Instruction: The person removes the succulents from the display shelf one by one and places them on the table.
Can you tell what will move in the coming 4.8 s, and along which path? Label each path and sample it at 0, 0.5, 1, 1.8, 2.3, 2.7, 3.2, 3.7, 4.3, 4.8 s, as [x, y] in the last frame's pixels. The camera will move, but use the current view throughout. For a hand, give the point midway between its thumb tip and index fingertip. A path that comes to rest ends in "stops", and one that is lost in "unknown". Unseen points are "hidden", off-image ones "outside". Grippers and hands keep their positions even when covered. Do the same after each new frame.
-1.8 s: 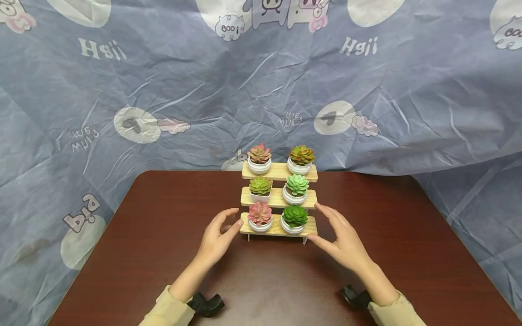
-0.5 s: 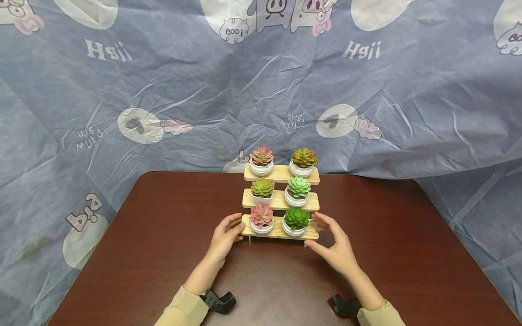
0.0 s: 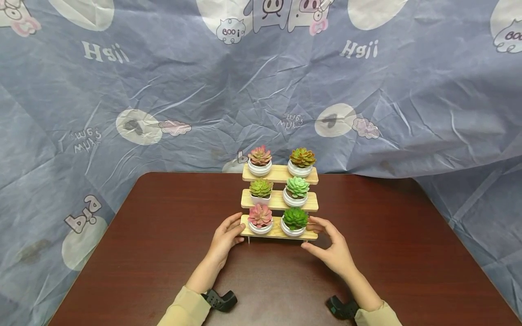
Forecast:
dark green succulent in white pot: [294, 222] [294, 222] [294, 222] [296, 223] [297, 224] [299, 224] [296, 226] [290, 232] [281, 241] [273, 249]
right hand: [312, 232] [308, 233] [303, 230] [301, 227] [303, 229] [306, 229] [303, 231] [296, 236] [286, 244] [279, 252]

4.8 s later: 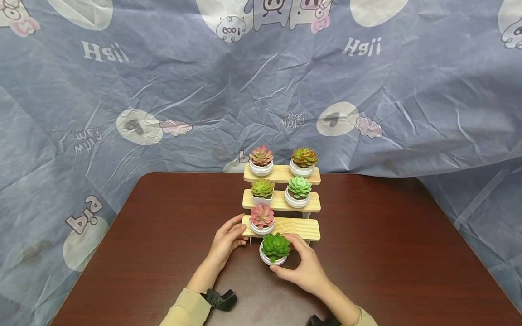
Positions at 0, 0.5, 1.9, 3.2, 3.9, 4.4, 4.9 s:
dark green succulent in white pot: [275, 250] [268, 256] [266, 265] stops
right hand: [281, 253] [274, 258] [272, 267] [271, 264] [272, 258] [275, 248] [277, 236]

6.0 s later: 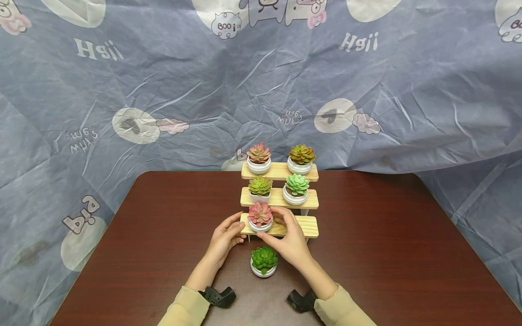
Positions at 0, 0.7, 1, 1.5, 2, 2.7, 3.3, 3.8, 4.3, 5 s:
pink succulent in white pot: [260, 217] [260, 218] [260, 217] [261, 218] [262, 218] [263, 216] [267, 220] [274, 223] [277, 227] [282, 234]
right hand: [270, 221] [269, 222] [269, 222] [269, 221] [268, 223] [270, 222] [274, 225] [280, 229] [283, 232] [290, 239]

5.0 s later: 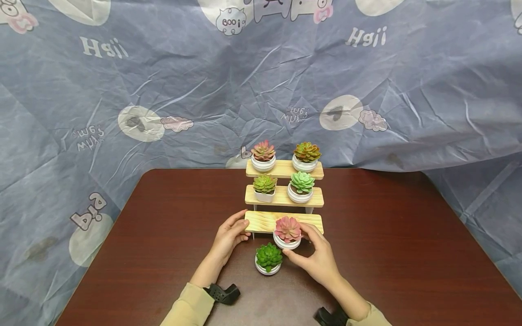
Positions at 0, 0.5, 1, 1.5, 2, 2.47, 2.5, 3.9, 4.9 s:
pink succulent in white pot: [287, 233] [289, 236] [293, 241] [295, 246] [299, 251] [299, 256] [299, 256] [297, 260] [296, 261]
right hand: [294, 238] [297, 242] [300, 246] [303, 252] [306, 257] [306, 260] stops

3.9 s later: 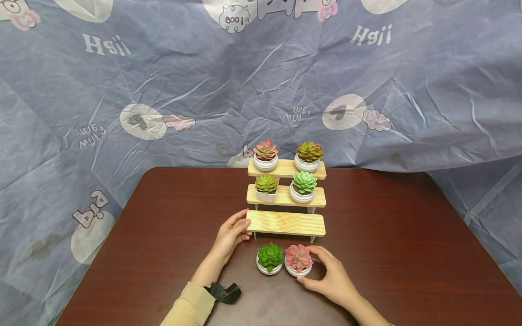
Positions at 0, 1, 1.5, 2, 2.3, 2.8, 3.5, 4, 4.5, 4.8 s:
right hand: [305, 265] [305, 264] [309, 252] [312, 237] [314, 228] [320, 212] [319, 200] [316, 194] [312, 191] [311, 190]

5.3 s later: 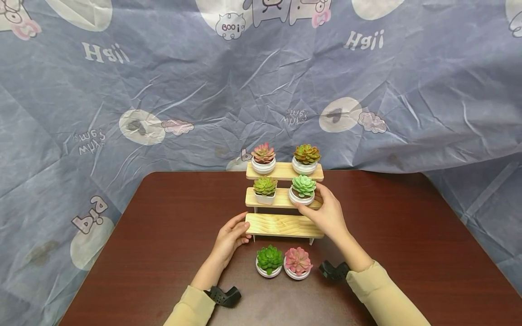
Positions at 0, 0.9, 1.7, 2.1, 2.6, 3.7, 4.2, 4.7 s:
pale mint succulent in white pot: [303, 191] [315, 200] [323, 213] [323, 220] [326, 228] [333, 242] [332, 248] [330, 253]
right hand: [310, 194] [321, 205] [329, 218] [330, 224] [332, 232] [337, 245] [336, 252] [336, 257]

